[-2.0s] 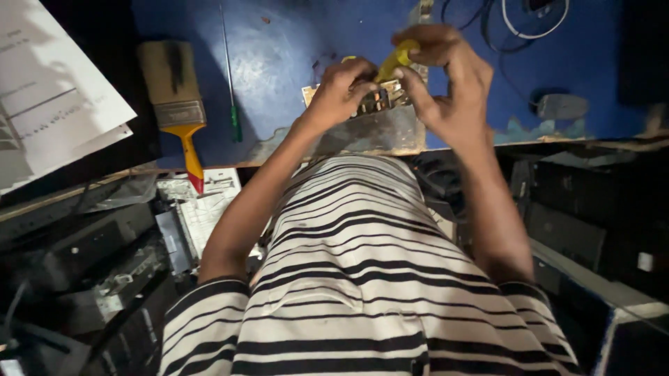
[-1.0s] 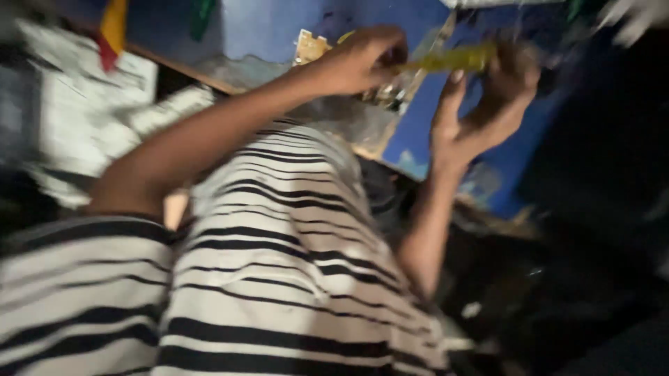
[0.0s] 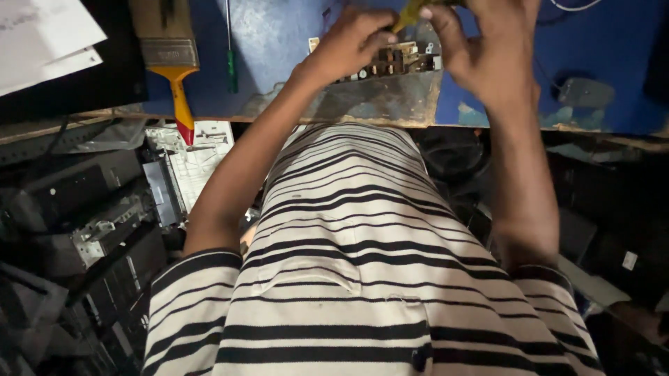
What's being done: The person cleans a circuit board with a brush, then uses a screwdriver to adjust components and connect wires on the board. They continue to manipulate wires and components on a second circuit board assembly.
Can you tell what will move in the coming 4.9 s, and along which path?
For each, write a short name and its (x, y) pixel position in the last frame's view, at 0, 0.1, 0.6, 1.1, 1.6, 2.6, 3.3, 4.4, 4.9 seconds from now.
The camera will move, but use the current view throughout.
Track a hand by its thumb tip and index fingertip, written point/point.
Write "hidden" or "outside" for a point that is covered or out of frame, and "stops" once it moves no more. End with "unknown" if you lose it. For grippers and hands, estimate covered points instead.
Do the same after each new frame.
yellow screwdriver: (409, 16) (409, 16) (437, 11) (479, 17) (521, 79) (463, 122) (452, 128) (430, 113) (444, 109)
left hand: (397, 36)/(392, 29) (398, 37)/(393, 29) (401, 43)/(407, 33) outside outside (285, 59)/(287, 50) (276, 71)/(277, 61) (298, 101)/(295, 85) (301, 87)/(300, 72)
right hand: (435, 20)/(434, 1) (434, 19)/outside (442, 5)/outside (505, 23)/outside (587, 99)/(631, 108) (582, 179)/(593, 164) (563, 178)/(581, 167) (511, 126)/(536, 126) (522, 129)/(564, 133)

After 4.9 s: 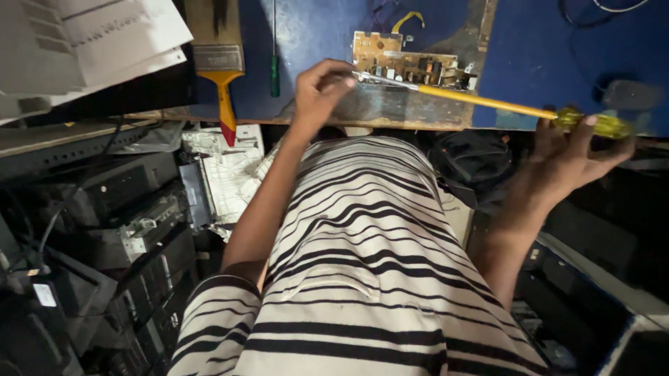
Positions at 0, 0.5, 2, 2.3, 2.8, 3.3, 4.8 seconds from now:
yellow screwdriver: (497, 104) (491, 88) (376, 83) (355, 95) (350, 97) (354, 99) (361, 96)
left hand: (354, 84)/(353, 70) (351, 92)/(349, 81) (349, 95)/(348, 84) (349, 80)/(352, 64) (355, 91)/(355, 75) stops
right hand: (586, 121)/(629, 125) (542, 92)/(658, 94) (383, 101)/(408, 75) (357, 111)/(371, 99) (355, 112)/(378, 97) (370, 120)/(374, 107) (381, 117)/(381, 105)

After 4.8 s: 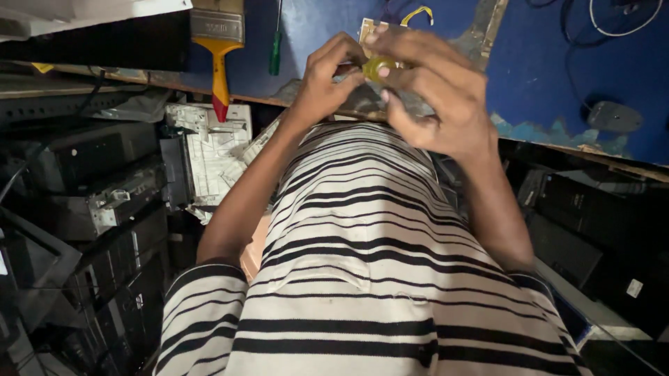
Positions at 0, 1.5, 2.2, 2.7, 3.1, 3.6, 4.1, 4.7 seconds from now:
yellow screwdriver: (376, 70) (374, 53) (358, 41) (361, 40) (380, 43) (397, 65) (398, 62) (400, 57)
left hand: (369, 73)/(363, 55) (364, 67)/(363, 54) (344, 56)/(353, 48) (352, 54)/(353, 44) (353, 56)/(361, 33) (351, 72)/(367, 58) (355, 75)/(361, 67) (356, 80)/(365, 44)
right hand: (393, 96)/(397, 81) (428, 62)/(447, 49) outside outside (375, 71)/(380, 34) (359, 88)/(389, 71) (383, 75)/(381, 72) (376, 89)/(380, 70)

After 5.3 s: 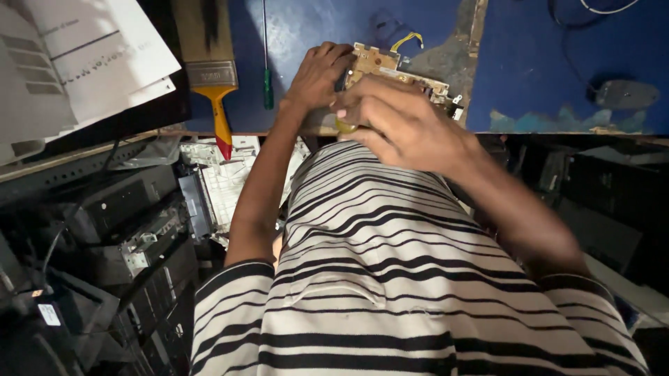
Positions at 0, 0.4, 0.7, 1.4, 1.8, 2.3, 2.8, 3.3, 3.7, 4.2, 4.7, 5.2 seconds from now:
yellow screwdriver: (344, 121) (339, 121) (378, 110) (566, 71) (529, 53) (537, 29) stops
small narrow circuit board: (402, 84) (404, 81) (396, 62) (398, 65) (408, 62) (408, 59) (365, 127) (318, 193) (270, 149) (224, 43) (215, 45) (217, 40)
left hand: (344, 92)/(356, 54) (347, 90)/(349, 53) (343, 94)/(335, 55) (341, 99)/(331, 53) (352, 100)/(331, 65) (360, 59)/(323, 47) (334, 153)/(310, 144) (313, 229)/(302, 223) (242, 201)/(225, 186) (219, 67)/(220, 64) (214, 86)/(209, 75) (260, 81)/(227, 102)
right hand: (350, 139)/(358, 122) (339, 130)/(348, 121) (357, 105)/(387, 96) (581, 118)/(588, 126) (505, 109)/(538, 101) (453, 45)/(460, 28) (419, 82)/(412, 66) (377, 98)/(369, 92) (385, 86)/(377, 80) (425, 82)/(420, 76) outside outside

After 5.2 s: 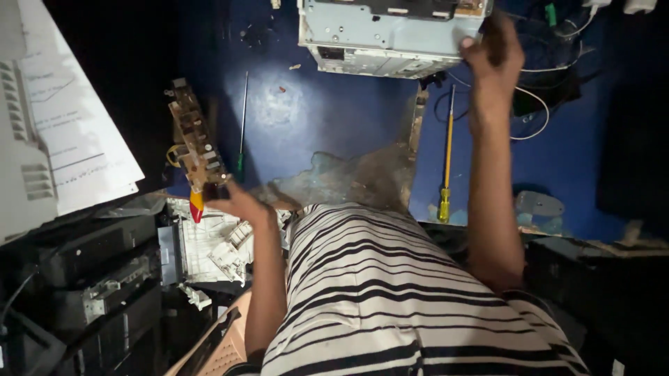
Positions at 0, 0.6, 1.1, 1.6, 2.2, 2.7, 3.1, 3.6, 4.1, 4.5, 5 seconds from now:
printer chassis with large circuit board: (392, 31) (385, 27) (383, 80) (365, 147) (345, 186) (359, 158) (362, 158) stops
green-handled screwdriver: (244, 123) (244, 123) (244, 123) (244, 123) (244, 123) (244, 123) (244, 123) (244, 123) (238, 132) (246, 148) (269, 227)
left hand: (226, 171)/(198, 184) (320, 36)/(302, 26) (331, 124)/(322, 103) (312, 192)/(300, 164) (291, 231)/(287, 222) (296, 201)/(290, 183) (263, 214)/(262, 176) (248, 194)/(232, 180) (246, 151)/(248, 162) (253, 154)/(248, 150) (274, 242)/(267, 241)
right hand: (463, 45)/(483, 8) (449, 64)/(456, 50) (437, 134)/(448, 121) (417, 200)/(429, 186) (403, 246)/(415, 231) (418, 216)/(434, 197) (438, 224)/(451, 195) (465, 193)/(464, 192) (450, 207)/(450, 205) (453, 214)/(450, 214) (384, 266)/(397, 258)

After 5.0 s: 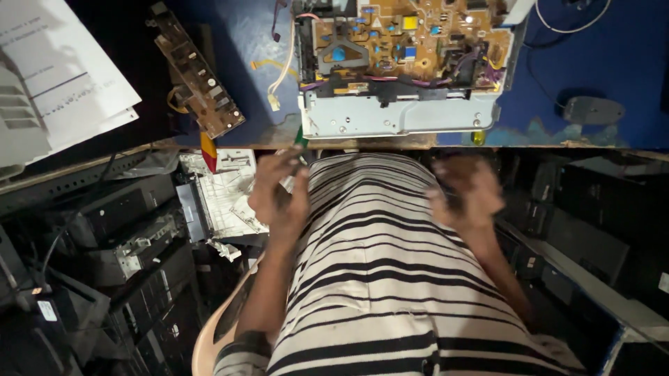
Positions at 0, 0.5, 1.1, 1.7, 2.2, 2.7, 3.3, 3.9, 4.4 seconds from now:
green-handled screwdriver: (300, 136) (414, 202) (568, 151) (595, 110) (589, 110) (586, 143) (594, 113) (509, 120) (480, 112)
left hand: (304, 165)/(296, 163) (405, 210)/(402, 196) (464, 79)/(473, 68) (464, 66)/(472, 51) (460, 61)/(473, 45) (470, 73)/(474, 59) (474, 65)/(474, 49) (464, 56)/(482, 38) (455, 46)/(489, 33)
right hand: (429, 180)/(443, 170) (397, 198)/(402, 181) (600, 190)/(600, 188) (643, 130)/(644, 128) (642, 132)/(639, 129) (643, 199)/(625, 184) (658, 151)/(631, 127) (503, 191)/(510, 158) (475, 161)/(484, 138)

